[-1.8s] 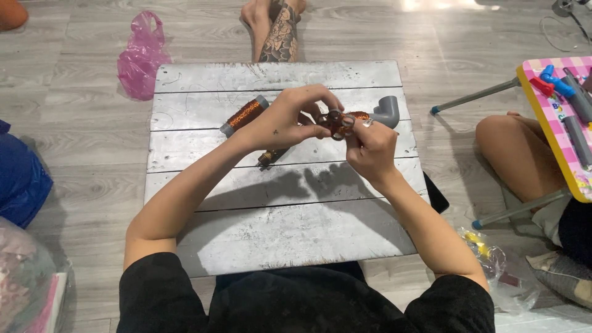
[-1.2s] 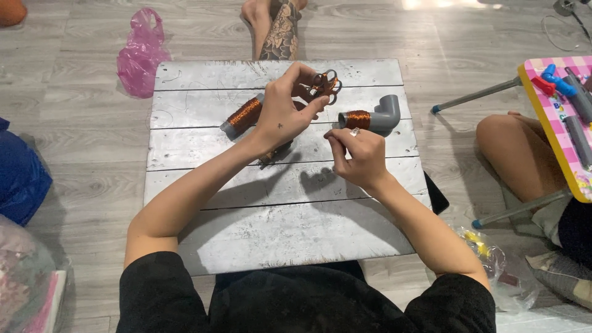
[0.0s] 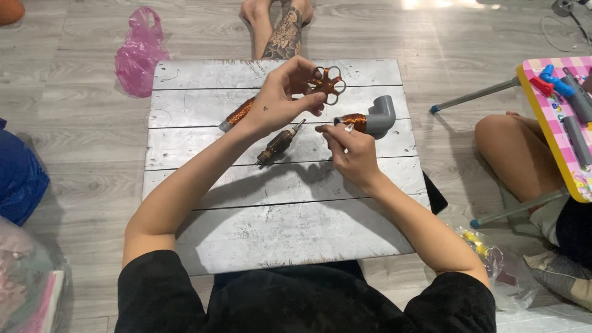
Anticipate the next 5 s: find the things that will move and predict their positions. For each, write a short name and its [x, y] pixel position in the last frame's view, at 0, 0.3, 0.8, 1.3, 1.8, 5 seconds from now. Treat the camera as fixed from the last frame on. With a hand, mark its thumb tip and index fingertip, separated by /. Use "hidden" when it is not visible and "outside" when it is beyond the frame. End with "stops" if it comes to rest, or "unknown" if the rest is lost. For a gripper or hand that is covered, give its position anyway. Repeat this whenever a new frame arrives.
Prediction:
copper-wound metal ring cluster: [327, 85] [317, 85] [332, 129] [332, 102] [328, 99] hidden
left hand: [325, 101]/[318, 80] [320, 99]/[319, 83] [328, 133]/[336, 117] [331, 108]/[335, 91] [329, 106]/[335, 86] unknown
right hand: [327, 136]/[317, 129] [327, 134]/[320, 134] [344, 118]/[336, 125] [337, 123]/[332, 133] [337, 122]/[328, 125] [335, 144]/[328, 116]

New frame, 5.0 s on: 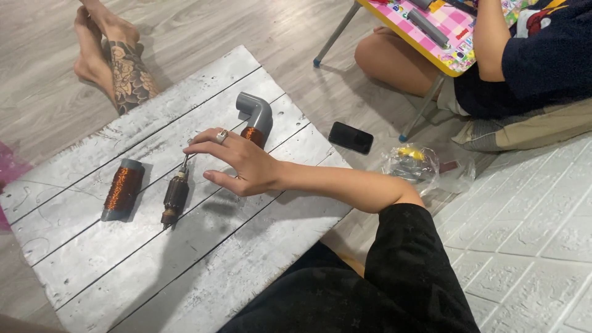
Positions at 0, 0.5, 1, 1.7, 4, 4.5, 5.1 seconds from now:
copper-wound metal ring cluster: hidden hidden hidden [43, 176] hidden hidden [1, 175]
thin copper wire strand: [65, 189] [67, 193] [63, 195] [97, 194] [148, 124] stops
right hand: [210, 172]/[185, 151] [205, 203]/[179, 163] [204, 207]/[178, 160] [207, 220]/[176, 191] [226, 119]/[208, 120] [222, 119]/[206, 121] [245, 91]/[232, 89]

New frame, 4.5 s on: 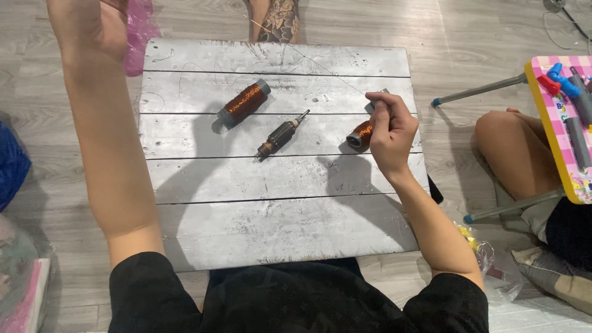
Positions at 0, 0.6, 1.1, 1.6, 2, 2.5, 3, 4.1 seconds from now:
copper-wound metal ring cluster: hidden [226, 41] [261, 173] [261, 173] [256, 172] [250, 170] stops
thin copper wire strand: [313, 61] [331, 68] [362, 88] [363, 97] [352, 100] [342, 124] [328, 154] [326, 151]
right hand: [380, 101]/[366, 94] [419, 90]/[409, 82] [421, 90]/[414, 78] [407, 97]/[399, 87] [393, 107]/[388, 96] [364, 114]/[353, 113] [351, 143]/[327, 148] [342, 148]/[324, 118]

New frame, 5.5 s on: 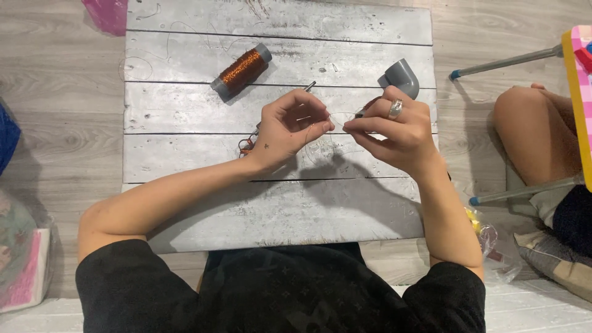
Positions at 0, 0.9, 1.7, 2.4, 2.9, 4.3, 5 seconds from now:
thin copper wire strand: [339, 127] [335, 115] [342, 128] [345, 113] [342, 122] [339, 118] [311, 128]
left hand: [331, 125]/[326, 109] [331, 116]/[333, 106] [331, 122]/[327, 114] [327, 117]/[323, 111] [331, 128]/[329, 121] [327, 126]/[329, 121] [308, 100]/[293, 107]
right hand: [349, 116]/[349, 128] [348, 103]/[353, 120] [355, 128]/[370, 93] [378, 107]/[364, 113] [353, 102]/[357, 77] [377, 94]/[375, 77] [318, 158]/[312, 140]

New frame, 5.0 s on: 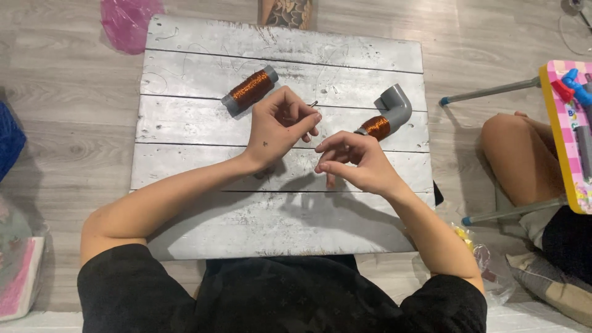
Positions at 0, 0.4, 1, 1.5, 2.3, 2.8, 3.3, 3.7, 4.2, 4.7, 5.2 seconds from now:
thin copper wire strand: [318, 141] [337, 127] [381, 107] [380, 112] [400, 112] [371, 109] [365, 115] [360, 117] hidden hidden hidden
left hand: [316, 116]/[302, 121] [314, 114]/[307, 111] [316, 133]/[333, 125] [307, 152]/[311, 150] [371, 141]/[379, 116] [361, 113]/[366, 107] [352, 116]/[360, 111] [344, 122]/[349, 116] [306, 163]/[308, 146] [279, 183]/[284, 153] [278, 187]/[280, 152]
right hand: [324, 169]/[318, 152] [389, 142]/[363, 143] [493, 81]/[479, 75] [468, 75]/[448, 73] [454, 99]/[432, 87] [393, 112]/[387, 97] [383, 114]/[376, 116] [406, 95]/[397, 97] [398, 123]/[380, 111] [296, 197]/[292, 194] [301, 208]/[308, 200]

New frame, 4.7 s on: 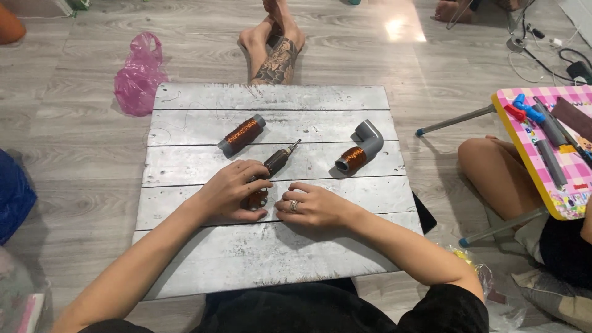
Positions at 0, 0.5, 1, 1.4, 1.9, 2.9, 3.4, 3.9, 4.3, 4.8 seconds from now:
copper-wound metal ring cluster: [255, 197] [254, 198] [255, 197] [255, 196] [254, 196] [250, 195] [244, 192] [246, 184] [256, 186] [267, 188]
left hand: [268, 211]/[271, 183] [267, 214]/[267, 183] [267, 213]/[269, 181] [268, 213]/[270, 181] [267, 213]/[269, 181] [261, 206]/[267, 180] [254, 201]/[260, 180] [256, 187]/[265, 176] [269, 192]/[270, 185] [277, 197]/[281, 188]
right hand: [282, 217]/[279, 216] [287, 227]/[293, 220] [287, 224]/[296, 220] [286, 224]/[295, 220] [287, 224]/[296, 220] [284, 216]/[293, 215] [287, 203]/[288, 199] [287, 202]/[286, 199] [293, 201]/[288, 190] [292, 199]/[288, 194]

